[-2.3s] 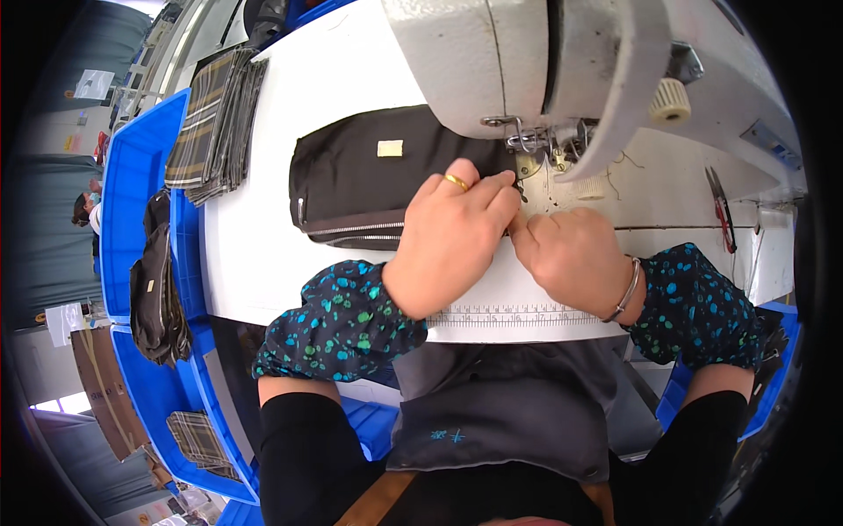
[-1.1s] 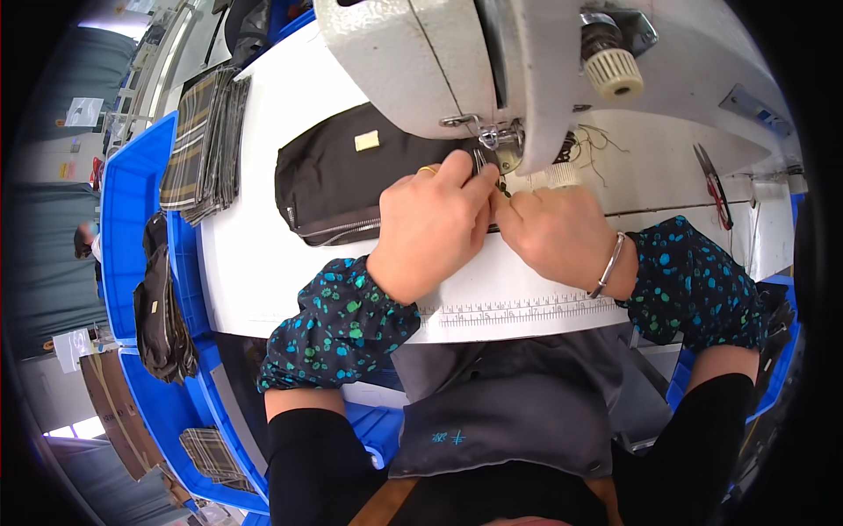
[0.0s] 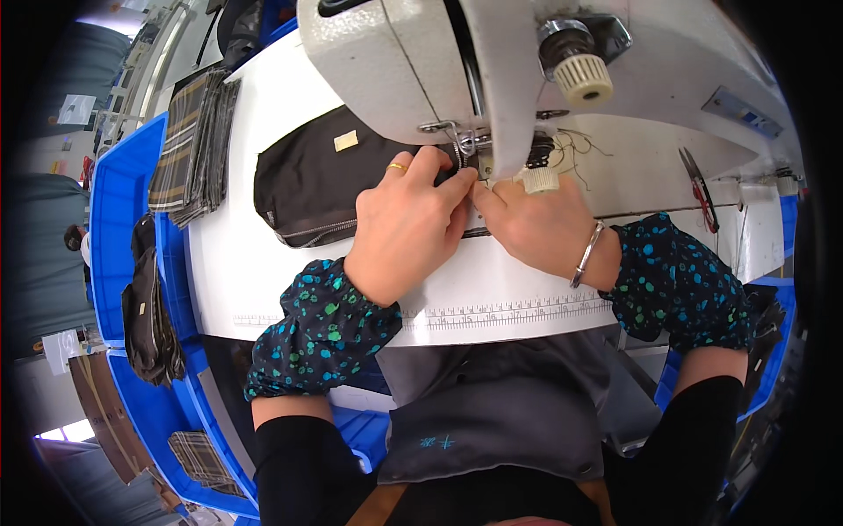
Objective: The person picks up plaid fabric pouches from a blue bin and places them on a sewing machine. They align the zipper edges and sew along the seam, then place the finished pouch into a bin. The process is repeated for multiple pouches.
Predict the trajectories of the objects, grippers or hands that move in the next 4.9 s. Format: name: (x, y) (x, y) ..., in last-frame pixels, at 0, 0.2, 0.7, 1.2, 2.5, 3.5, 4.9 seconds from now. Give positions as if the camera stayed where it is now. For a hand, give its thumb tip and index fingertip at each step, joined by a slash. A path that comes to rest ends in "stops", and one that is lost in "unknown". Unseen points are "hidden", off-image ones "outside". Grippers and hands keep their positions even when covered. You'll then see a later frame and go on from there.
dark zippered pouch with plaid inside: (358, 175) (355, 187) (370, 206) (368, 211) (417, 273) (414, 264) (405, 211)
left hand: (455, 200)/(467, 175) (459, 197)/(468, 170) (449, 191)/(464, 166) (456, 214)/(466, 178) (445, 224)/(456, 208) (460, 279)/(479, 253) (329, 144)/(333, 123)
right hand: (496, 215)/(488, 196) (500, 206)/(485, 181) (495, 213)/(489, 201) (490, 218)/(487, 207) (492, 258)/(499, 252) (506, 325)/(504, 296) (491, 290)/(498, 282)

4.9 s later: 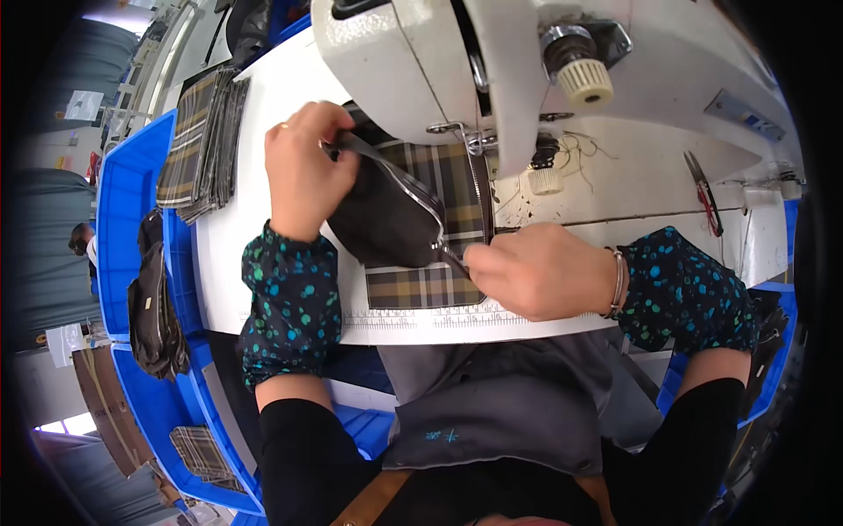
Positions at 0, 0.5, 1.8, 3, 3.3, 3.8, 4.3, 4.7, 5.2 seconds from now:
dark zippered pouch with plaid inside: (411, 210) (405, 203) (418, 210) (402, 169) (399, 157) (395, 164) (400, 163) (389, 165) (381, 174)
left hand: (337, 144)/(341, 123) (467, 297)/(491, 259) (441, 278)/(461, 260) (468, 222)/(479, 211) (459, 203)/(478, 184) (451, 221)/(469, 192) (455, 225)/(478, 196) (455, 208)/(472, 171) (455, 205)/(472, 166)
right hand: (495, 289)/(503, 282) (506, 294)/(499, 278) (508, 292)/(509, 270) (508, 257)/(497, 224) (506, 238)/(490, 209) (503, 255)/(487, 225) (501, 257)/(486, 227) (501, 231)/(486, 204) (498, 225)/(496, 213)

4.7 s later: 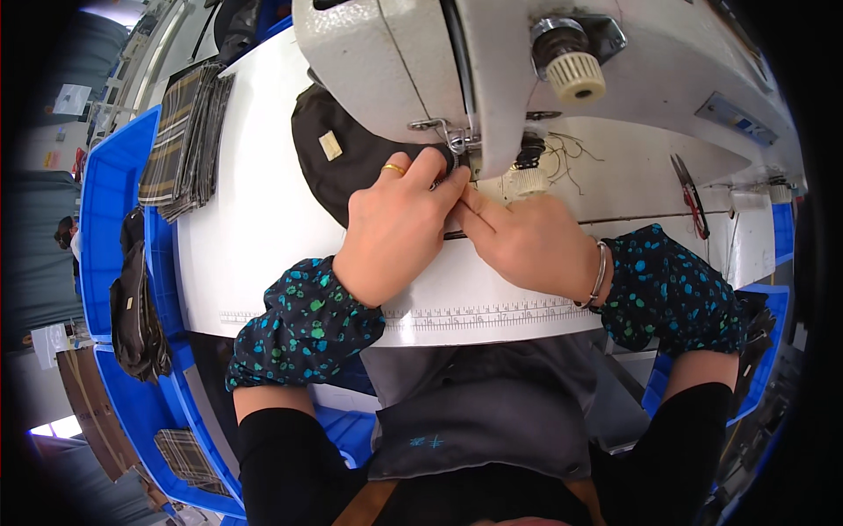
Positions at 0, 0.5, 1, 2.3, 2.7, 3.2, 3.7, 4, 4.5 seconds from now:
dark zippered pouch with plaid inside: (370, 164) (362, 174) (359, 181) (365, 206) (369, 209) (370, 206) (366, 203) (363, 201) (359, 195)
left hand: (437, 209)/(454, 172) (437, 206)/(454, 167) (442, 215)/(449, 180) (424, 224)/(448, 187) (438, 226)/(455, 197) (432, 227)/(459, 199) (434, 227)/(459, 193) (445, 225)/(462, 184) (448, 214)/(455, 175)
right hand: (484, 232)/(468, 205) (481, 227)/(478, 214) (481, 223)/(483, 215) (472, 263)/(461, 240) (477, 264)/(463, 242) (475, 252)/(478, 232) (482, 258)/(475, 229) (487, 251)/(471, 222) (486, 239)/(472, 212)

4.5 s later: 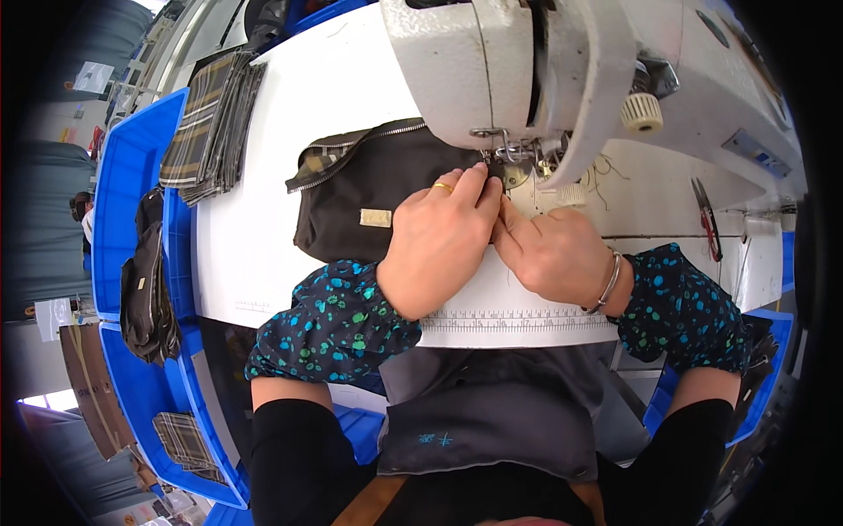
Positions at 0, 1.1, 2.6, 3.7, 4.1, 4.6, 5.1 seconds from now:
dark zippered pouch with plaid inside: (393, 193) (392, 190) (404, 203) (389, 189) (387, 181) (388, 172) (387, 167)
left hand: (479, 219)/(488, 181) (470, 199)/(478, 169) (474, 236)/(490, 208) (466, 193)/(480, 180) (474, 190)/(489, 176) (462, 184)/(482, 164) (462, 183)/(481, 163)
right hand: (512, 246)/(502, 218) (511, 254)/(500, 222) (511, 273)/(505, 246) (511, 245)/(503, 220) (506, 238)/(492, 214) (508, 235)/(497, 205) (510, 235)/(498, 202)

